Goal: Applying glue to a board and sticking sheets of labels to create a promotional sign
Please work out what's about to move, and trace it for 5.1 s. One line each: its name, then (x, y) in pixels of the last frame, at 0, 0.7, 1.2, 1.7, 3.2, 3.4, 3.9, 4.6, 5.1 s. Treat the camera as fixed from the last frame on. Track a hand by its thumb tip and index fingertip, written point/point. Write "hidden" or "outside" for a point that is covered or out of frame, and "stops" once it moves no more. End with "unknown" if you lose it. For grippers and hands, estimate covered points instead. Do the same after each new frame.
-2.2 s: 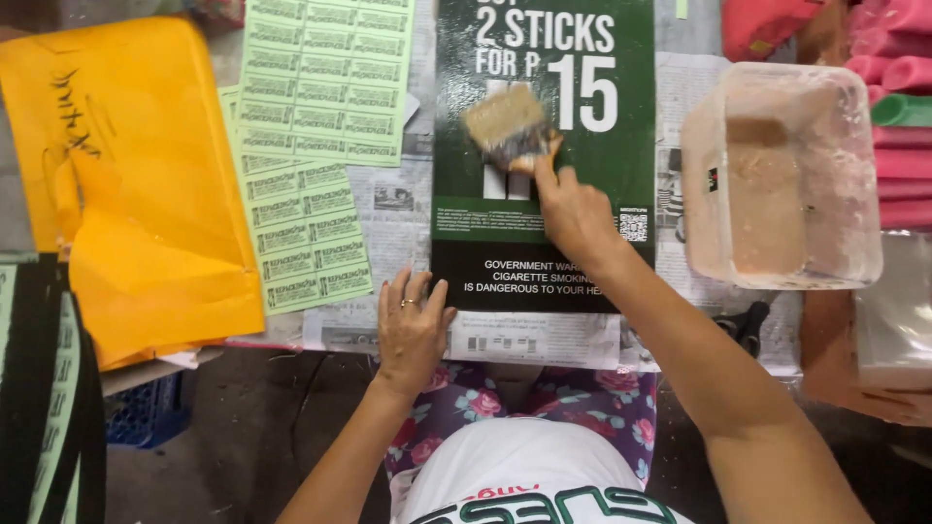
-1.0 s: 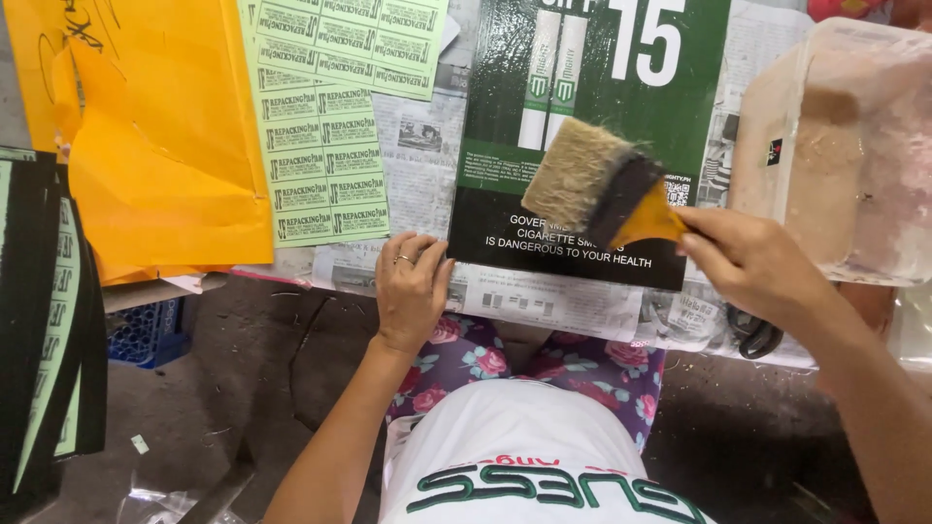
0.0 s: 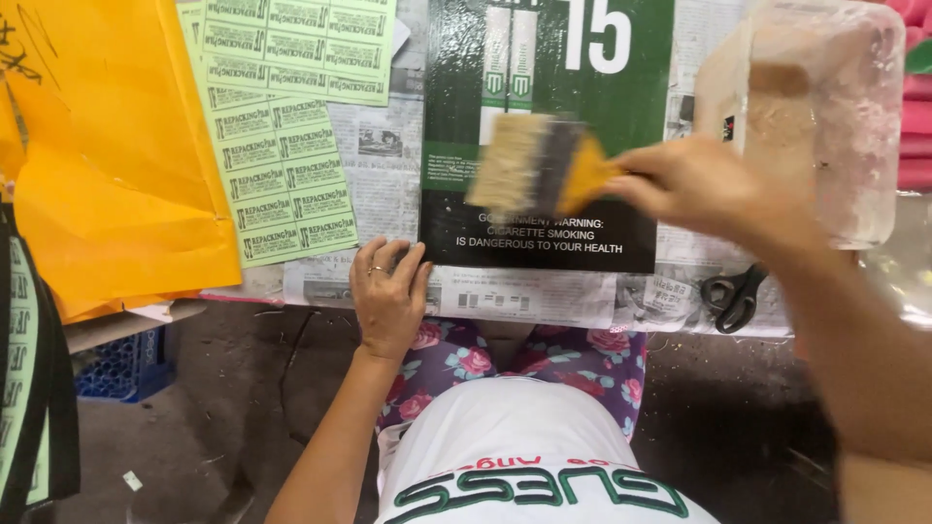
yellow-handled paint brush: (574, 169) (672, 231) (616, 125) outside (790, 214) (802, 212) stops
wide light green label sheet: (299, 32) (299, 32) (299, 32) (299, 32) outside outside outside outside outside
wide light green label sheet: hidden hidden hidden hidden hidden hidden (322, 25) outside outside
left hand: (426, 261)/(422, 249) (430, 263)/(426, 251) (433, 264)/(429, 250) (431, 261)/(427, 244) (357, 66)/(357, 66) (319, 30)/(317, 23) (266, 0)/outside outside/(222, 18) (230, 61)/(229, 43)
right hand: (610, 191)/(606, 178) (739, 241)/(752, 249) (664, 99)/(679, 96) outside (718, 203)/(728, 142) (542, 150)/(530, 120) outside outside outside

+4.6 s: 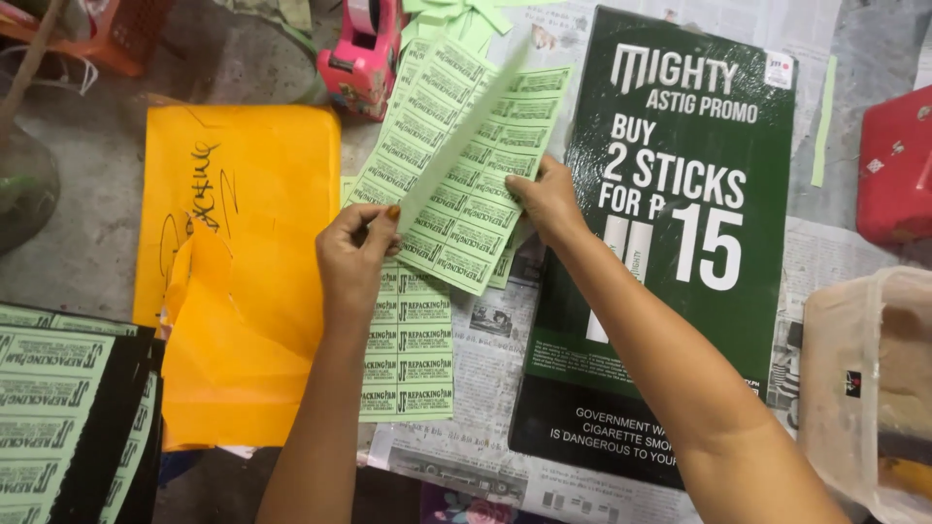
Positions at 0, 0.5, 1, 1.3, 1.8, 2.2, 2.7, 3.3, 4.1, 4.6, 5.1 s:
wide light green label sheet: (444, 124) (499, 147) (634, 170) (732, 88) (708, 101) (702, 106) (687, 110) stops
wide light green label sheet: (473, 182) (451, 155) stops
left hand: (396, 210)/(395, 219) (418, 295)/(426, 287) (500, 258)/(514, 257) (601, 136)/(606, 141) (593, 142)/(596, 143) (628, 125)/(616, 113) (644, 116)/(625, 62) (646, 116)/(630, 57) (594, 156)/(602, 103) (516, 175)/(520, 132) (461, 253)/(451, 214)
right hand: (499, 183)/(509, 163) (663, 64)/(582, 97) (677, 172)/(678, 152) (787, 118)/(802, 102) (775, 125)/(785, 106) (741, 105)/(772, 70) (701, 99)/(737, 65) (705, 95)/(742, 61) (622, 147)/(647, 96) (745, 171)/(756, 136) (571, 170)/(567, 130)

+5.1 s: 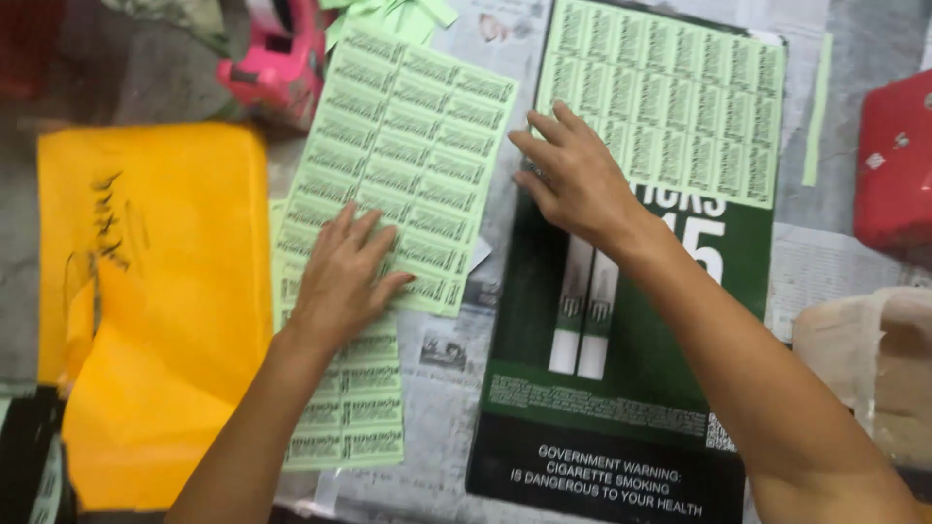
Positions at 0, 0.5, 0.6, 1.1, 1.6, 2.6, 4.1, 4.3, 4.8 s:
wide light green label sheet: (400, 163) (400, 163) (400, 163) (393, 170) (365, 142) (294, 497) (638, 275) stops
left hand: (406, 277)/(392, 233) (447, 312)/(424, 265) (445, 309)/(426, 272) (430, 298)/(429, 299) (291, 235)/(298, 231) outside/(115, 510) (579, 254)/(578, 208) (587, 259)/(567, 202) (589, 258)/(568, 203)
right hand: (524, 180)/(516, 135) outside/(636, 479) outside/(654, 512) outside (539, 507)/(529, 460) outside/(514, 500) (681, 247)/(720, 213) (663, 244)/(701, 209) (660, 242)/(699, 205)

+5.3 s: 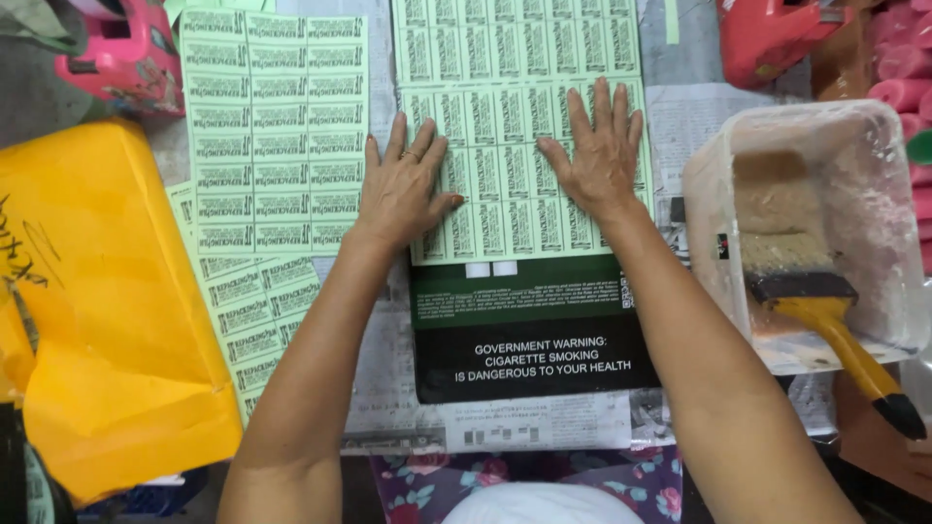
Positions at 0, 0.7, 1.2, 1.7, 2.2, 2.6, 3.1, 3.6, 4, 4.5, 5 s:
narrow light green label sheet: (262, 306) (262, 306) (262, 306) (262, 306) (262, 306) (262, 306) (262, 306) (269, 317) (264, 323) (263, 327) (285, 300)
left hand: (462, 199)/(444, 135) (421, 258)/(423, 188) (313, 319)/(292, 286) (332, 417)/(324, 385) (344, 397)/(327, 377) (341, 379)/(330, 370) (358, 392)/(329, 381) (339, 391)/(338, 392) (304, 386)/(294, 392) (324, 402)/(317, 406) (359, 413)/(339, 390)
right hand: (541, 137)/(573, 86) (553, 237)/(562, 195) (626, 251)/(618, 237) (507, 416)/(494, 392) (504, 444)/(488, 422) (496, 455)/(479, 436) (468, 463)/(450, 448) (457, 465)/(439, 451) (408, 457)/(392, 444) (313, 428)/(322, 350) (343, 347)/(341, 342)

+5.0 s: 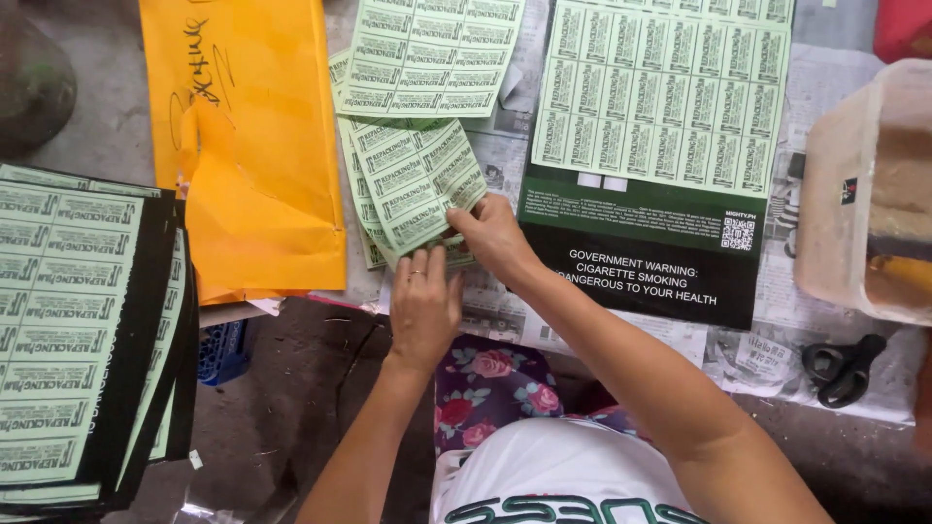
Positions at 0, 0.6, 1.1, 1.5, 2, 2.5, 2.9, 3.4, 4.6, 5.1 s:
narrow light green label sheet: (408, 167) (464, 260) (603, 280) (794, 166) outside (720, 267) (627, 291) (637, 239) (621, 237) (629, 239)
left hand: (456, 276)/(443, 252) (310, 231)/(381, 210) (478, 281)/(475, 277) (565, 183)/(556, 148) (652, 223)/(613, 175) (473, 180)/(590, 188) (527, 281)/(516, 269) (524, 226)/(517, 206) (578, 259)/(562, 208) (580, 262)/(565, 209)
right hand: (454, 217)/(447, 217) (544, 309)/(534, 301) (724, 300)/(721, 280) outside outside (824, 302)/(833, 277) (777, 298)/(786, 275) (755, 248)/(789, 212) (668, 247)/(701, 214) (676, 244)/(722, 206)

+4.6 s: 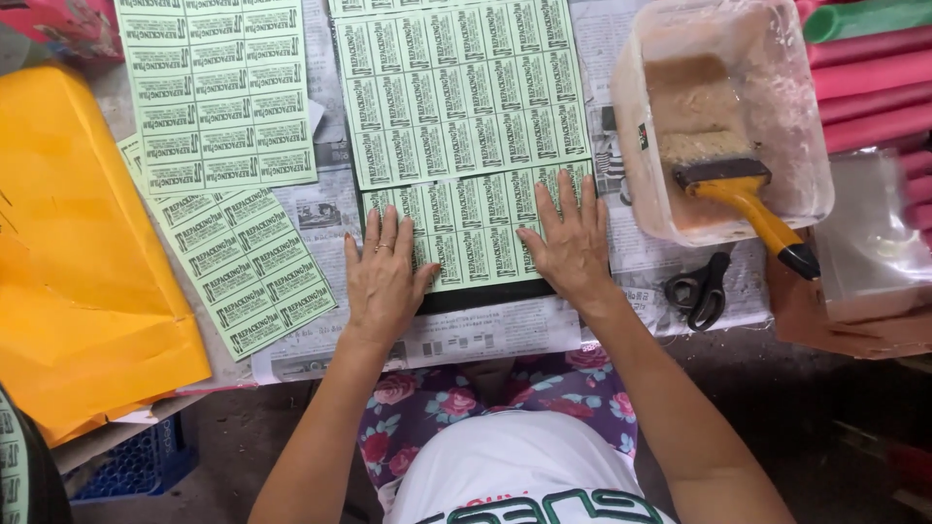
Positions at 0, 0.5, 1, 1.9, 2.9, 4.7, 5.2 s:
dark green cigarette promo board: (460, 84) (460, 84) (460, 84) (460, 84) (460, 84) (368, 125) hidden
wide light green label sheet: (462, 92) (462, 92) (462, 92) (462, 92) (462, 92) (346, 97) hidden
narrow light green label sheet: (478, 230) (487, 229) (487, 229) (487, 229) (487, 229) (443, 282) hidden
left hand: (440, 265)/(409, 221) (444, 267)/(413, 221) (443, 262)/(410, 217) (404, 278)/(391, 212) (364, 307)/(336, 261) (241, 217)/(231, 172) unknown
right hand: (517, 229)/(539, 188) (521, 224)/(553, 176) (508, 240)/(526, 196) (498, 251)/(512, 204) (609, 291)/(613, 262) (593, 296)/(588, 261) (421, 346)/(387, 291)

